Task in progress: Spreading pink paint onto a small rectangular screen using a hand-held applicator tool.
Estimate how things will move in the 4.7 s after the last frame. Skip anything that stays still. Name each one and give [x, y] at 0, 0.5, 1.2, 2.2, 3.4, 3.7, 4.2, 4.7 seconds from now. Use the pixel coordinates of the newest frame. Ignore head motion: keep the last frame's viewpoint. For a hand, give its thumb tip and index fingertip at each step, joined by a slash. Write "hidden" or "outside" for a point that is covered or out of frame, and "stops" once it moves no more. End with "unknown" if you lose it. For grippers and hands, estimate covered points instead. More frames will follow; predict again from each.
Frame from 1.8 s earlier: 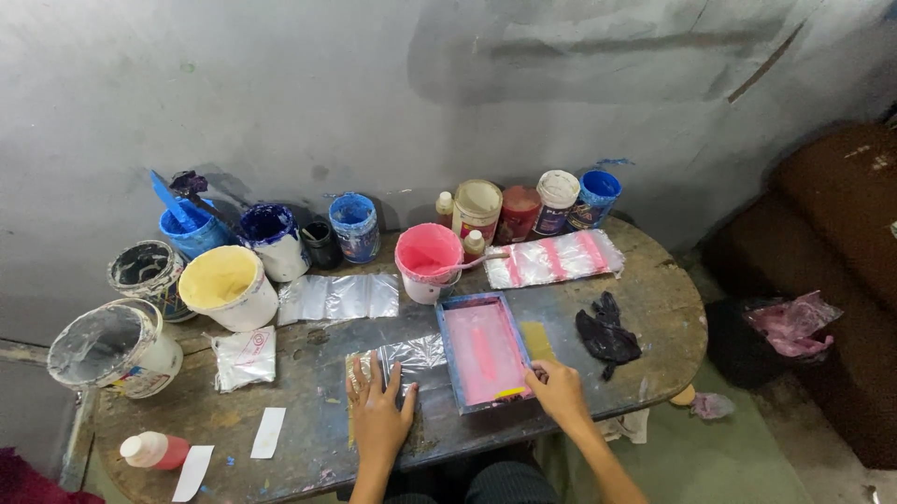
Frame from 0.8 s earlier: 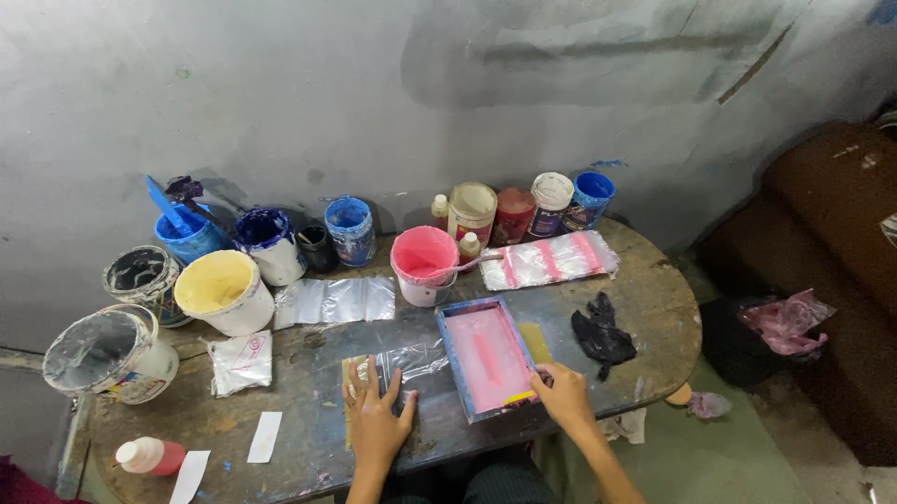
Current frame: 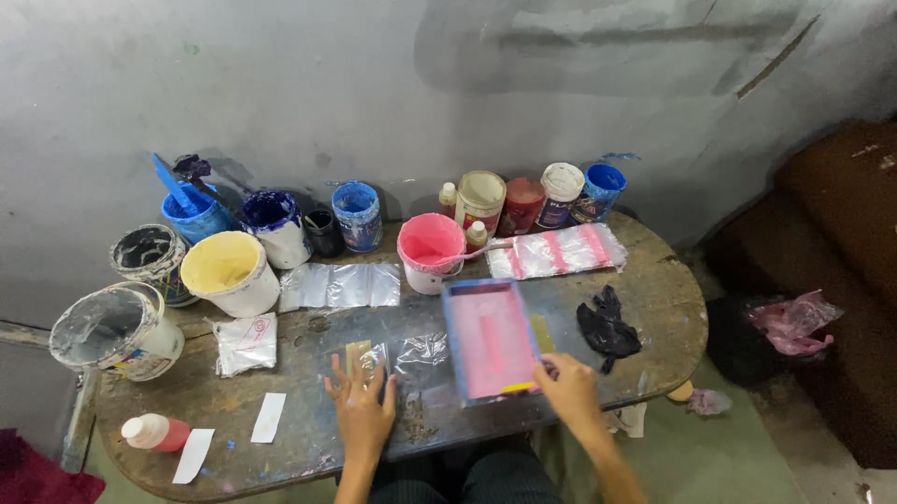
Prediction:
blue-framed printing screen with pink mesh: [492, 342] [431, 361] stops
small yellow squeegee: [519, 388] [452, 410] [460, 406] [453, 396] [430, 367] [431, 357] [418, 353] [423, 337]
left hand: [392, 381]/[385, 358] [377, 386]/[368, 367] [376, 387]/[367, 368] [457, 424]/[393, 361] [452, 412]/[396, 359] stops
right hand: [535, 368]/[535, 361] [477, 386]/[480, 381] [481, 384]/[483, 379] [447, 400]/[451, 399] [423, 368]/[435, 376] [425, 365]/[434, 365] [416, 360]/[422, 356] [417, 336]/[432, 358]

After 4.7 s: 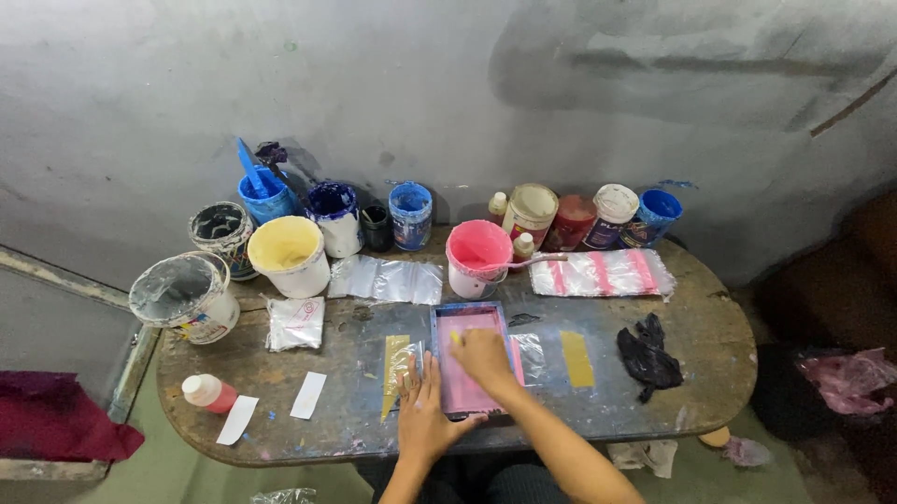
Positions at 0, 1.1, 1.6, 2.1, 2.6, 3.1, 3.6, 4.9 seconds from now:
small yellow squeegee: [460, 339] [455, 328] [460, 315] [470, 321] [465, 328] [464, 331] [447, 337] [460, 345]
right hand: [454, 337]/[466, 361] [450, 329]/[467, 345] [453, 314]/[466, 329] [474, 327]/[477, 327] [471, 338]/[473, 332] [467, 340]/[469, 334] [440, 340]/[451, 343] [453, 345]/[467, 356]

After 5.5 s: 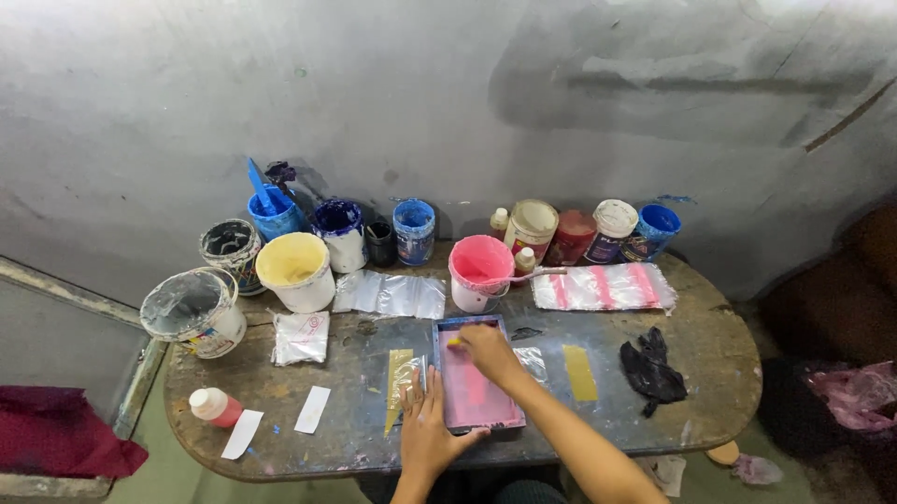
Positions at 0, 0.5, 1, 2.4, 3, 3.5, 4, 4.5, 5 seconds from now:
small yellow squeegee: [458, 342] [465, 349] [475, 350] [476, 402] [465, 370] [462, 346] [456, 402] [468, 333] [472, 398]
right hand: [452, 343]/[466, 348] [466, 351]/[476, 362] [472, 353]/[484, 357] [473, 416]/[471, 416] [475, 380]/[460, 373] [462, 351]/[456, 349] [460, 417]/[456, 407] [475, 339]/[466, 336] [478, 407]/[468, 403]

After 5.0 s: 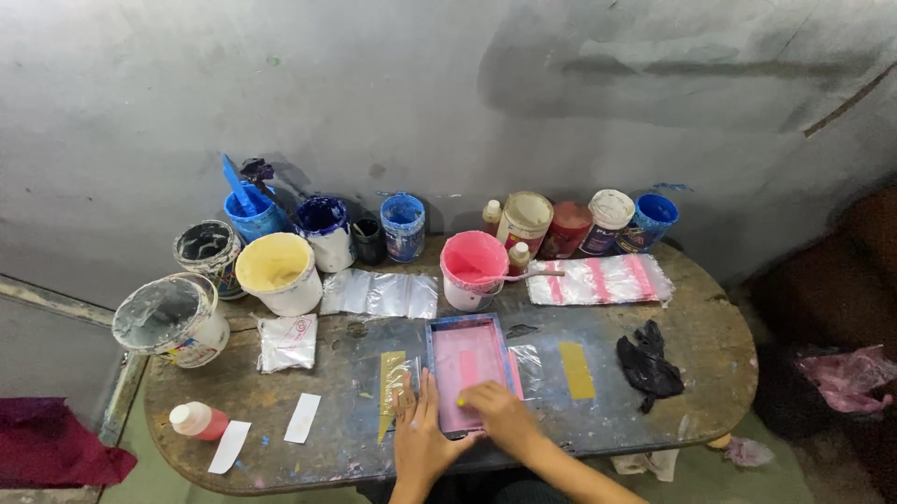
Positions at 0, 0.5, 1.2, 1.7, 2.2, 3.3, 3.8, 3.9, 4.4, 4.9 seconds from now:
small yellow squeegee: [465, 400] [475, 326] [493, 415] [481, 350] [492, 419] [474, 403] [462, 341] [462, 333] [465, 359] [474, 405]
right hand: [472, 410]/[461, 406] [475, 333]/[469, 330] [500, 420]/[488, 417] [479, 353]/[478, 352] [496, 421]/[489, 421] [485, 409]/[470, 401] [459, 344]/[459, 344] [456, 341]/[459, 341] [466, 365]/[460, 358] [472, 416]/[476, 419]

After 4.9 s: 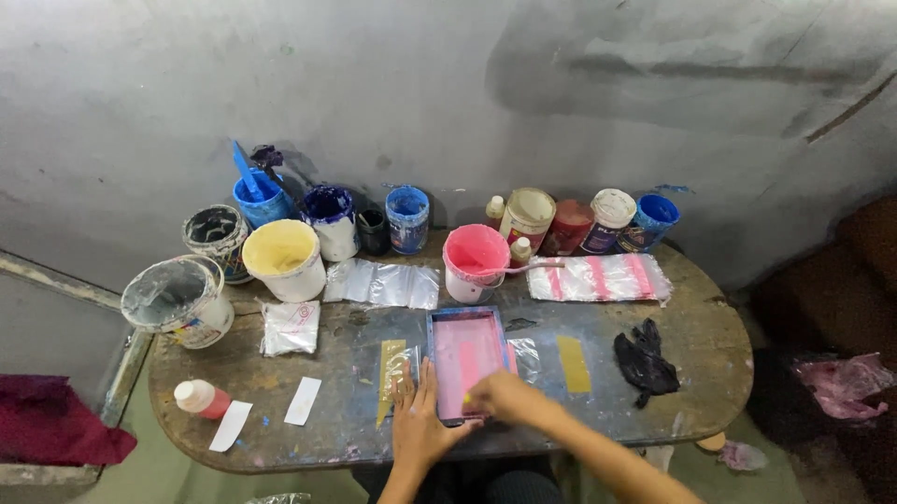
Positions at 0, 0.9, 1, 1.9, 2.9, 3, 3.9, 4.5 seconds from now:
small yellow squeegee: [471, 398] [460, 412] [460, 377] [477, 330] [478, 357] [480, 380] [485, 369] [475, 399]
left hand: [481, 424]/[427, 363] [480, 426]/[429, 365] [480, 425]/[430, 363] [462, 403]/[420, 355] [432, 336]/[425, 316] stops
right hand: [468, 408]/[472, 412] [466, 418]/[459, 421] [465, 390]/[460, 390] [476, 334]/[468, 331] [482, 356]/[471, 358] [484, 379]/[473, 381] [488, 367]/[478, 371] [471, 404]/[469, 409]

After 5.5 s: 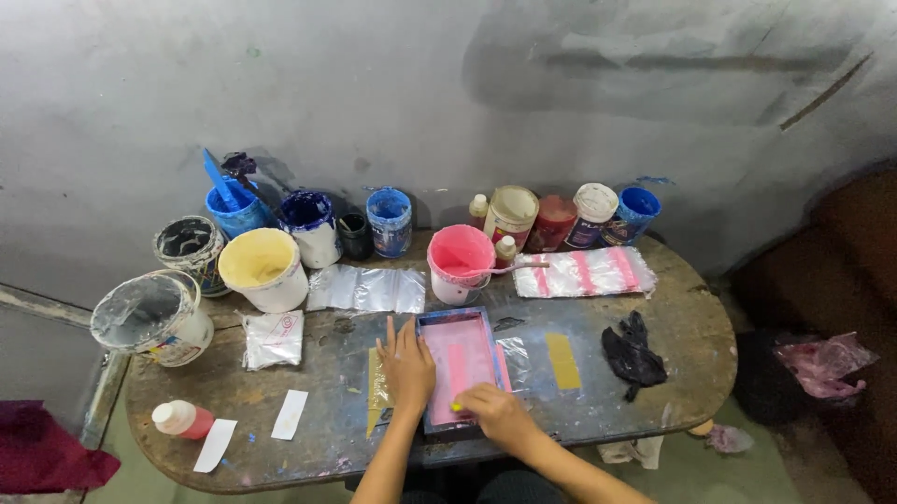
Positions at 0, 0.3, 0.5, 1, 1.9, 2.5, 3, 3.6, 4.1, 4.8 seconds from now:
small yellow squeegee: [461, 406] [456, 349] [449, 327] [456, 410] [447, 416] [463, 341] [466, 366] [474, 368] [470, 329] [474, 412]
right hand: [467, 404]/[456, 407] [457, 352]/[450, 358] [455, 332]/[442, 332] [460, 412]/[451, 412] [448, 417]/[444, 420] [466, 338]/[457, 344] [468, 371]/[462, 372] [475, 370]/[470, 370] [471, 333]/[463, 333] [479, 412]/[470, 416]

